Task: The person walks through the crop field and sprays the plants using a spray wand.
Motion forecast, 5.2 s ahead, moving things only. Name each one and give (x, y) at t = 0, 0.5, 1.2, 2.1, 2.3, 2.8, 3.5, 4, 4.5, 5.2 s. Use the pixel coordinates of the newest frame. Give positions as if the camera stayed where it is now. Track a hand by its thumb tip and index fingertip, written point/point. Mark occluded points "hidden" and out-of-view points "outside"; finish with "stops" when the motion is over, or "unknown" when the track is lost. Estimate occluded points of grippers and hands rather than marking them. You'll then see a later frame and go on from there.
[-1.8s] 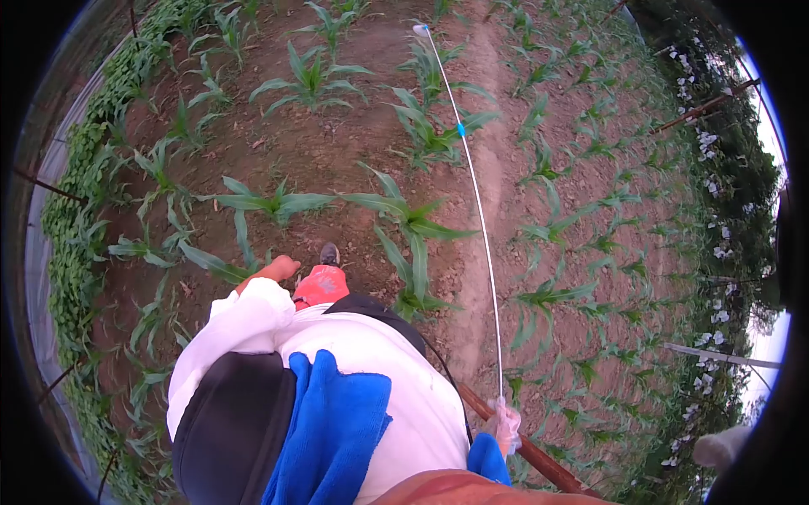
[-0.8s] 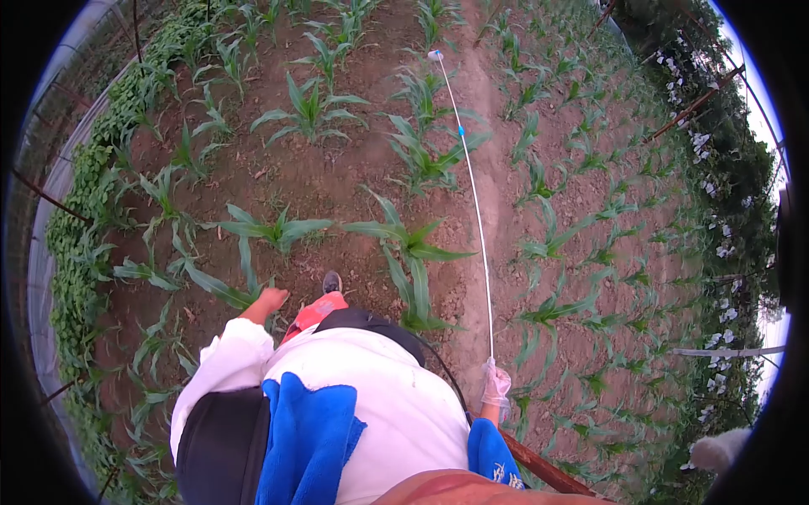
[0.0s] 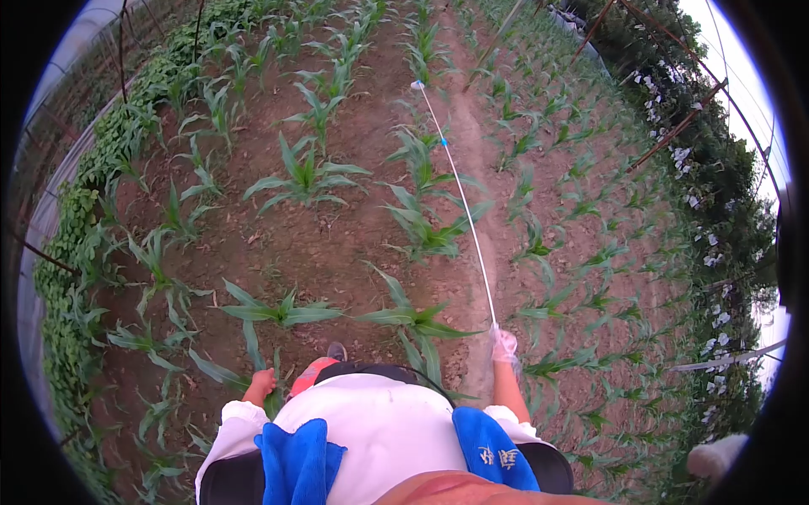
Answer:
long metal spray wand: (466, 208) (460, 116) (513, 119) (548, 204) (549, 233) (554, 321) (544, 448) outside outside outside
left hand: (272, 369)/(274, 374) (267, 340)/(269, 346) (288, 319)/(289, 325) (308, 332)/(307, 338) (288, 365)/(287, 371) (296, 414)/(295, 418) (317, 485)/(313, 486) outside outside outside
right hand: (494, 329)/(494, 335) (481, 205)/(480, 210) (511, 191)/(512, 190) (532, 308)/(536, 304) (525, 351)/(530, 346) (521, 436)/(527, 430) outside outside outside outside

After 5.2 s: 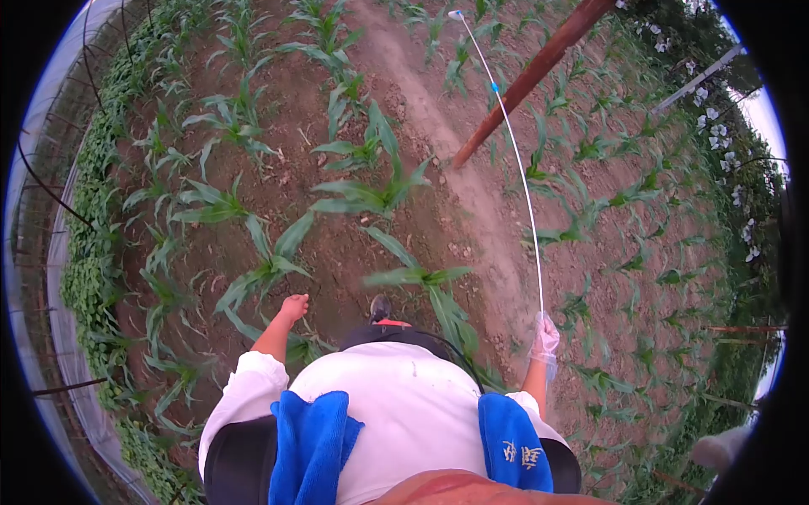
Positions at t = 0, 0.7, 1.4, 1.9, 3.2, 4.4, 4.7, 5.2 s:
long metal spray wand: (520, 164) (554, 281) (561, 374) (530, 389) (427, 231) (281, 60) (272, 93) (300, 263)
left hand: (307, 297)/(308, 302) (329, 403)/(330, 412) (398, 454)/(394, 452) (395, 458)/(389, 455) (331, 439)/(334, 441) (333, 415)/(338, 417) (317, 410)/(323, 412) (379, 489)/(385, 490)
right hand: (540, 318)/(543, 315) (556, 421)/(562, 414) (563, 476)/(564, 472) (563, 493)/(563, 501) (505, 352)/(508, 361) (348, 121)/(356, 132) (352, 162)/(361, 171) (418, 331)/(429, 327)

